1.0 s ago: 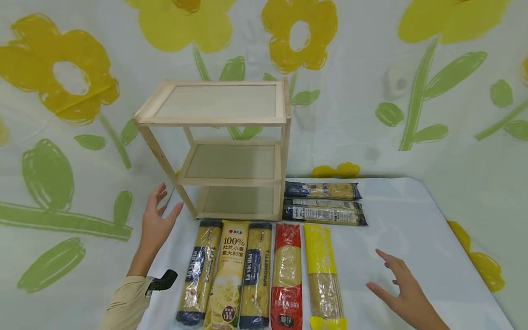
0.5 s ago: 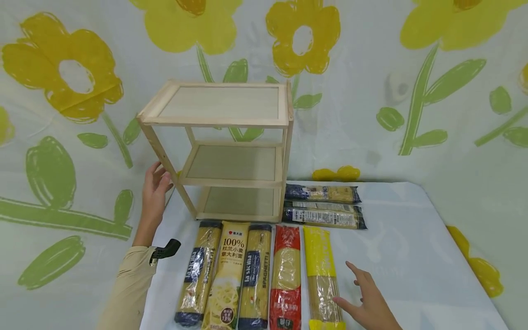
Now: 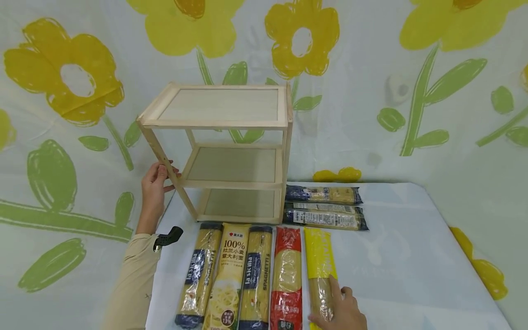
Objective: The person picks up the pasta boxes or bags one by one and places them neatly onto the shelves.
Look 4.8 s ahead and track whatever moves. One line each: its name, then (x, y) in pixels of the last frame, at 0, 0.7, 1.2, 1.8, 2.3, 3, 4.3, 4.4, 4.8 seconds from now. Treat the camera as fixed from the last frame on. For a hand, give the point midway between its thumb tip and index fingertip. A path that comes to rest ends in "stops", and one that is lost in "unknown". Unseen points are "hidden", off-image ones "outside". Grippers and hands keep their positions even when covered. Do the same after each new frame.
yellow spaghetti bag: (323, 278) (325, 277) (327, 277) (340, 247) (345, 214) (342, 163) (295, 78) (288, 76) (272, 85)
right hand: (319, 297) (325, 296) (327, 299) (342, 268) (346, 230) (344, 177) (295, 89) (287, 87) (270, 91)

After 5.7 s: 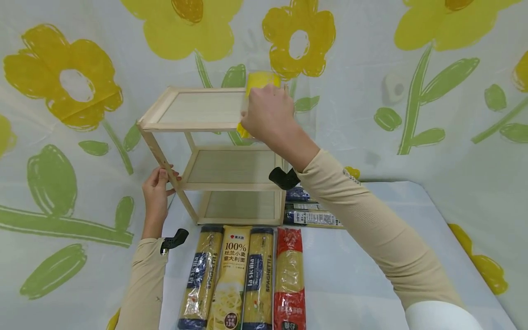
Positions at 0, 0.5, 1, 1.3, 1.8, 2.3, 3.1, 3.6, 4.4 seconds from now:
right hand: (248, 116) (255, 121) (269, 128) (288, 136) (318, 165) (333, 186) (336, 205) (335, 211) (333, 219)

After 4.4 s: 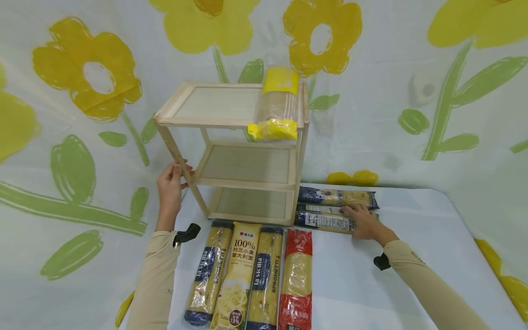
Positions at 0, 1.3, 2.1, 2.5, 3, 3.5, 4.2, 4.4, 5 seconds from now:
blue-ended spaghetti bag with white label: (336, 220) (338, 227) (340, 244) (346, 241) (355, 228) (363, 200) (358, 138) (353, 126) (330, 84)
right hand: (346, 223) (347, 232) (352, 248) (355, 247) (362, 231) (373, 200) (373, 141) (370, 127) (345, 79)

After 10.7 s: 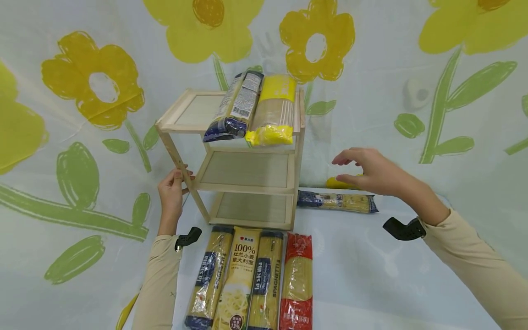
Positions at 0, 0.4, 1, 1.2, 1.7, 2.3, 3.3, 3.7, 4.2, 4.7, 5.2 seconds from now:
blue-ended spaghetti bag with clear front: (337, 202) (337, 202) (337, 202) (337, 202) (337, 202) (336, 200) (335, 207) (334, 210) (336, 216) (340, 220) (346, 211)
right hand: (335, 175) (337, 180) (341, 190) (342, 192) (343, 197) (342, 207) (347, 212) (344, 217) (343, 222) (346, 227) (349, 218)

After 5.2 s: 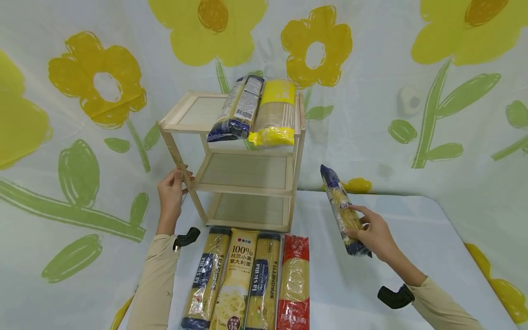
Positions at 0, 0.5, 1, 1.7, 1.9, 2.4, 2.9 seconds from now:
blue-ended spaghetti bag with clear front: (345, 211) (351, 195) (358, 169) (352, 127) (346, 115) (313, 94) (291, 79)
right hand: (346, 219) (353, 202) (363, 176) (360, 132) (353, 121) (318, 95) (291, 74)

